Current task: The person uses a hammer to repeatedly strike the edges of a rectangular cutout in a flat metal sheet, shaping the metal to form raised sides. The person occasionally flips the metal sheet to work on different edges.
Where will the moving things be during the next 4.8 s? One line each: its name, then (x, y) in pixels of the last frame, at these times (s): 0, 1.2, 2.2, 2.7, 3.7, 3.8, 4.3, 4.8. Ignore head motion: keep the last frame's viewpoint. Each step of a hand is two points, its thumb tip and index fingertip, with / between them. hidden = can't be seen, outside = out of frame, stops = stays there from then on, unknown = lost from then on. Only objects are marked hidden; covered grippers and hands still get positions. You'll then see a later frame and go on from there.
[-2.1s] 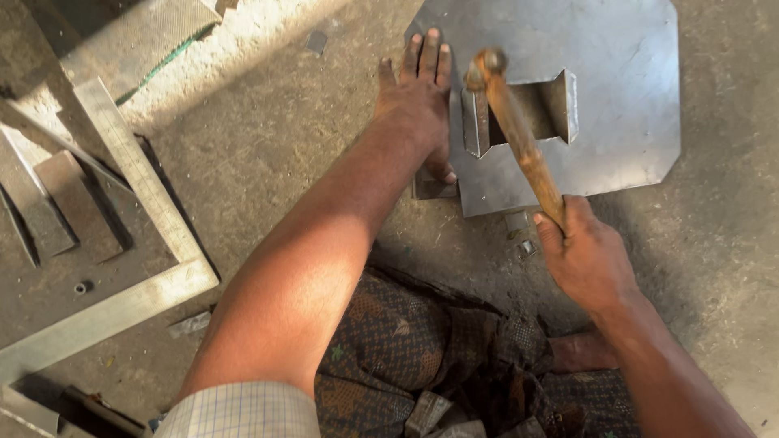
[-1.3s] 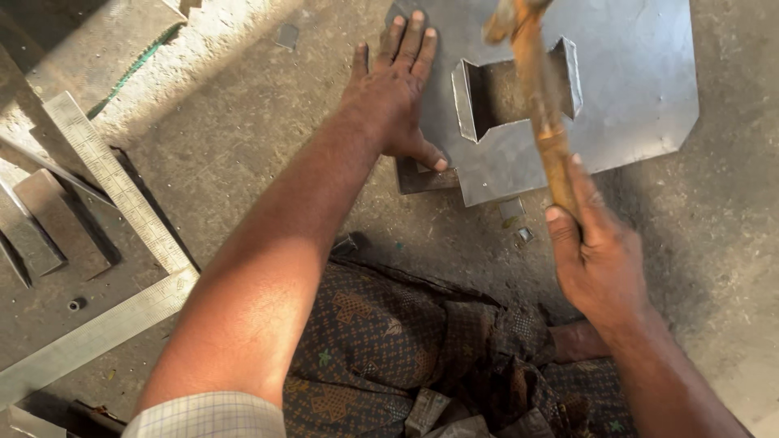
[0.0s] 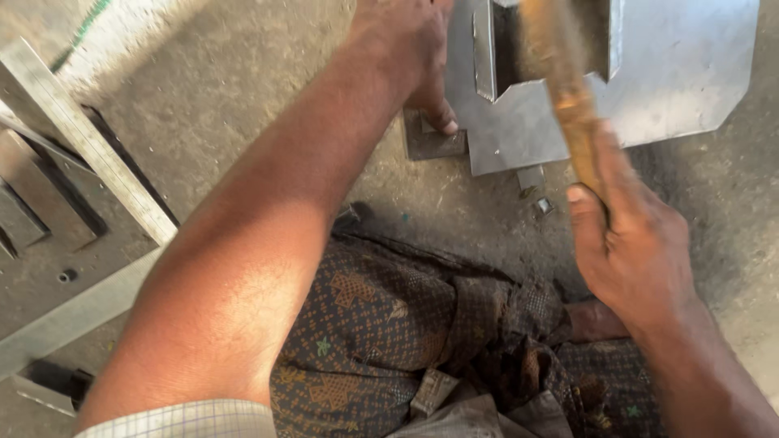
ball-peen hammer with wooden handle: (575, 116) (611, 145) (575, 188) (572, 147) (587, 101) (587, 98) (565, 111) (565, 129)
metal sheet with rectangular cutout: hidden (641, 69) (622, 66) (624, 55) (626, 80) (618, 85) (607, 77) (606, 75)
right hand: (576, 195)/(604, 130) (597, 229)/(625, 175) (594, 260)/(617, 210) (588, 225)/(612, 175) (593, 174)/(628, 110) (586, 173)/(618, 110) (570, 190)/(599, 125) (569, 208)/(595, 149)

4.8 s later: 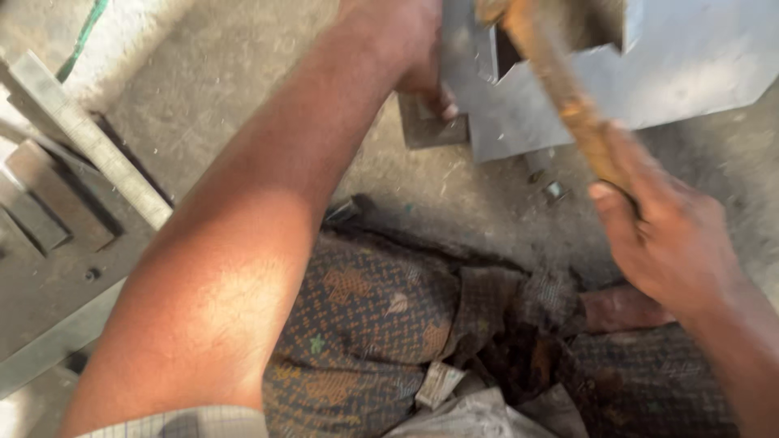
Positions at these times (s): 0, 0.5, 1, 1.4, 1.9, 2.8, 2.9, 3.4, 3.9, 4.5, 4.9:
ball-peen hammer with wooden handle: (577, 112) (557, 157) outside outside outside outside outside (673, 126) (594, 135) (610, 129) (622, 117)
metal sheet with rectangular cutout: (615, 46) (600, 42) (502, 27) (491, 23) hidden outside (470, 48) (410, 78) (423, 56) (445, 50) (452, 40)
left hand: (449, 116)/(418, 53) (428, 123)/outside (414, 179)/(397, 53) (443, 153)/(437, 94) unknown
right hand: (593, 198)/(616, 130) (590, 246)/(616, 183) (777, 178)/(726, 141) outside outside outside outside (597, 194)/(600, 192) (542, 200)/(538, 195) (534, 195)/(541, 181) (544, 188)/(553, 173)

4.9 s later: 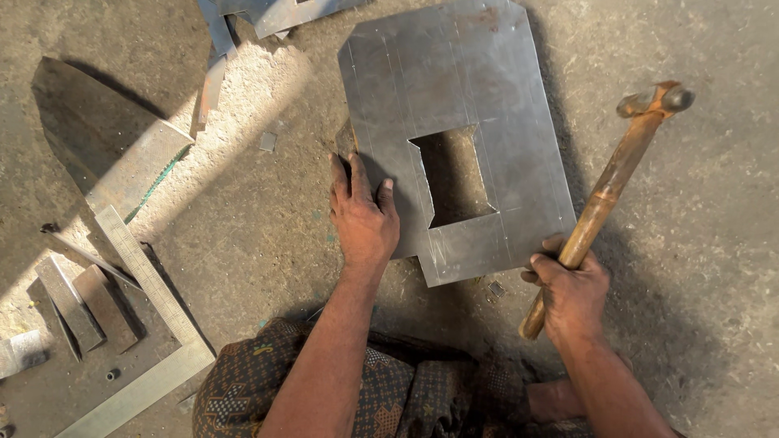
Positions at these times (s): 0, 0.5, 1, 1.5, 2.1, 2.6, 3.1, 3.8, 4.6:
ball-peen hammer with wooden handle: (601, 202) (615, 198) (600, 196) (497, 206) (498, 181) (489, 185) (488, 180) (498, 178) (512, 245)
metal sheet with rectangular cutout: (454, 144) (461, 137) (457, 134) (457, 123) (462, 113) (465, 102) (473, 96) (470, 96) (465, 110)
left hand: (388, 184)/(351, 156) (390, 178)/(356, 150) (391, 179)/(366, 148) (411, 206)/(387, 133) (415, 199)/(389, 125) (420, 192)/(393, 116) stops
right hand: (537, 257)/(545, 244) (545, 255)/(554, 242) (547, 249)/(557, 241) (493, 260)/(514, 215) (486, 232)/(511, 192) (479, 228)/(510, 191) (484, 222)/(513, 185) (486, 234)/(507, 196) (500, 279)/(517, 249)

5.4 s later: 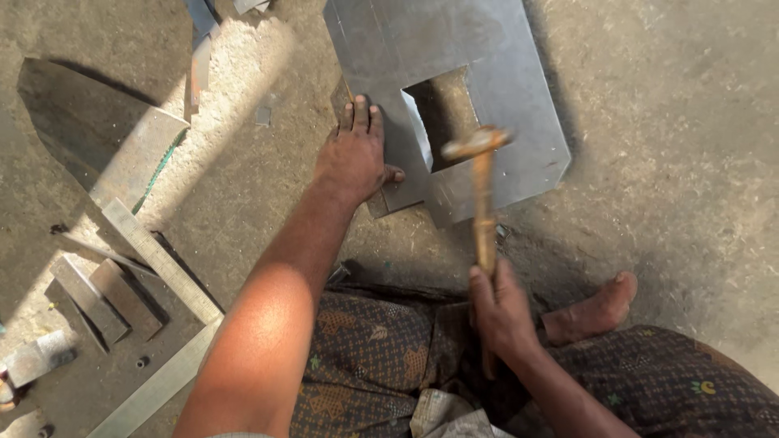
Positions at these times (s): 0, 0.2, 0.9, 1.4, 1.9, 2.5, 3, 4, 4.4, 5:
ball-peen hammer with wooden handle: (484, 234) (505, 230) (485, 170) (470, 173) (476, 228) (472, 245) (482, 194) (513, 195) (475, 244) (484, 165)
metal sheet with rectangular cutout: (446, 90) (448, 99) (454, 104) (447, 101) (444, 97) (443, 96) (451, 103) (452, 107) (448, 100) (453, 98)
left hand: (404, 184)/(373, 105) (403, 183)/(373, 106) (403, 188)/(374, 113) (400, 186)/(369, 111) (398, 184)/(366, 109) (397, 185)/(364, 107) (397, 183)/(365, 103) (393, 184)/(362, 104) (393, 183)/(362, 102) (394, 177)/(362, 94)
right hand: (478, 275)/(481, 278) (486, 262)/(489, 265) (471, 209)/(477, 222) (468, 206)/(473, 222) (473, 254)/(478, 258) (467, 279)/(462, 284) (477, 219)/(472, 229) (488, 235)/(480, 247) (470, 273)/(464, 277) (471, 196)/(473, 199)

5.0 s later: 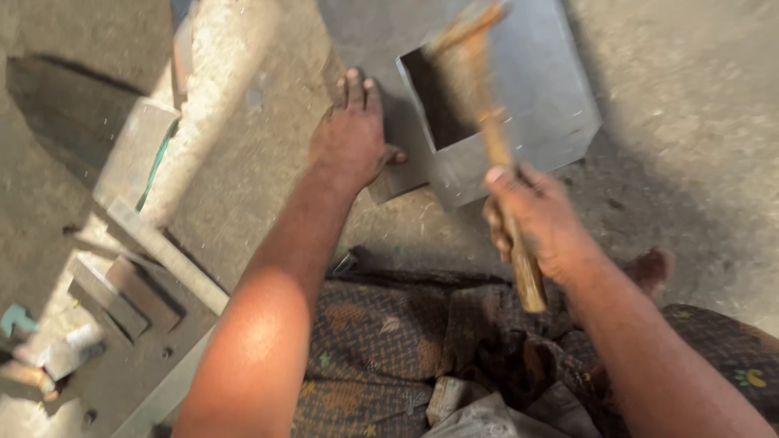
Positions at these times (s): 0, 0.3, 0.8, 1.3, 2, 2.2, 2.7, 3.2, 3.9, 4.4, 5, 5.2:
ball-peen hammer with wooden handle: (497, 141) (520, 165) (774, 137) outside outside (762, 184) (749, 166) (693, 158) (604, 152) (568, 158) (509, 136) (500, 146)
metal sheet with rectangular cutout: (460, 71) (448, 63) (395, 79) (372, 117) (408, 126) (370, 129) (397, 132) (418, 142) (433, 157) (437, 150) (467, 143) (470, 137)
left hand: (403, 161)/(363, 77) (401, 161)/(360, 76) (364, 108)/(358, 103) (396, 149)/(481, 72) (414, 99)/outside (365, 98)/(247, 43) (336, 146)/(303, 157) (313, 112)/(295, 120) (339, 119)/(297, 122) (350, 119)/(302, 122) (384, 106)/(326, 104) (386, 104)/(324, 99)
right hand: (484, 176)/(487, 179) (525, 200)/(510, 215) outside/(714, 176) outside/(752, 208) outside/(746, 192) (761, 180)/(713, 196) (750, 164)/(708, 182) (686, 167)/(651, 185) (581, 194)/(572, 208) (552, 216)/(555, 207) (498, 189)/(506, 178) (495, 184)/(504, 190)

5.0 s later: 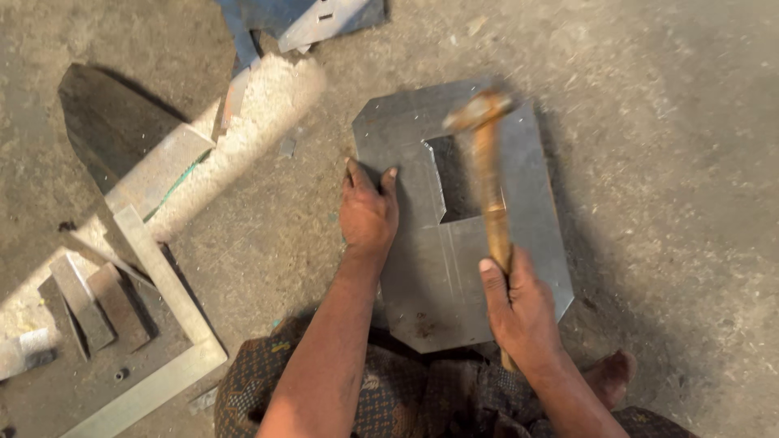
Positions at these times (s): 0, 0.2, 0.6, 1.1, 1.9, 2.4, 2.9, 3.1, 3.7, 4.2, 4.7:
ball-peen hammer with wooden handle: (497, 221) (488, 227) (501, 215) (500, 217) (500, 248) (491, 280) (507, 289) (524, 283) (514, 279) (491, 277) (486, 254)
metal sheet with rectangular cutout: (460, 217) (464, 213) (460, 215) (462, 214) (461, 213) (462, 202) (462, 200) (464, 195) (466, 189) (460, 196) (462, 200)
left hand: (395, 171)/(345, 158) (397, 170)/(344, 154) (398, 175)/(349, 152) (392, 172)/(348, 151) (397, 169)/(351, 147) (394, 163)/(348, 142) (394, 160)/(349, 140) (393, 160)/(347, 140) (392, 155)/(348, 137) (387, 154)/(345, 136) (389, 162)/(348, 142)
right hand: (481, 265)/(489, 256) (479, 260)/(486, 265) (478, 259)/(487, 268) (477, 257)/(487, 268) (486, 287)/(499, 292) (483, 314)/(500, 324) (488, 324)/(499, 332) (489, 323)/(498, 330) (481, 321)/(486, 332) (478, 312)/(481, 326) (480, 282)/(487, 297)

